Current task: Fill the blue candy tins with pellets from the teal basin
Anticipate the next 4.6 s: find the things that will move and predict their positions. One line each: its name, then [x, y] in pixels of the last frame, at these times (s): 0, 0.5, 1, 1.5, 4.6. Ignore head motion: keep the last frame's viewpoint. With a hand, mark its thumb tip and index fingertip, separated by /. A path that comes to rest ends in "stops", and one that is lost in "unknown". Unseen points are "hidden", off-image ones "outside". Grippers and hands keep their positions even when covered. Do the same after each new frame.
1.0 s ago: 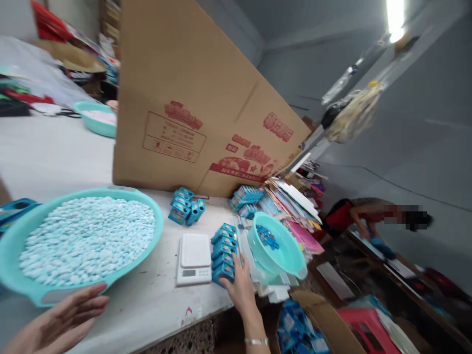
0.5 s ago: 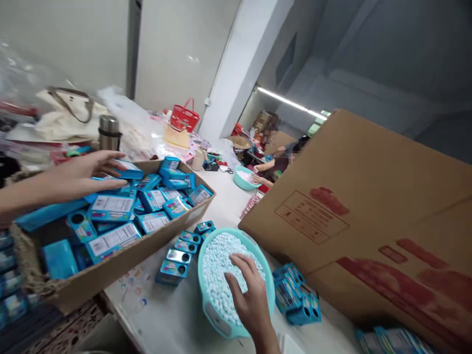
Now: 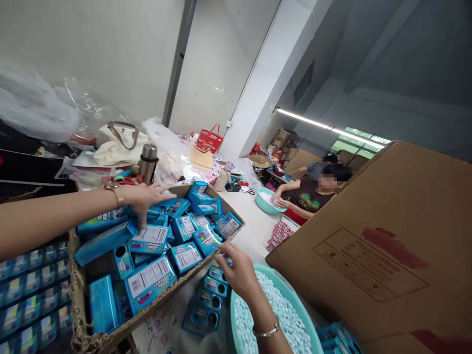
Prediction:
blue candy tin: hidden [185, 184] [267, 337] outside hidden
left hand: [138, 226]/[175, 197] [168, 199]/[192, 175] [214, 343]/[231, 261] outside/[255, 328] unknown
right hand: [218, 255]/[215, 250] [231, 261]/[225, 258] outside/[300, 314] outside [254, 289]/[252, 287]

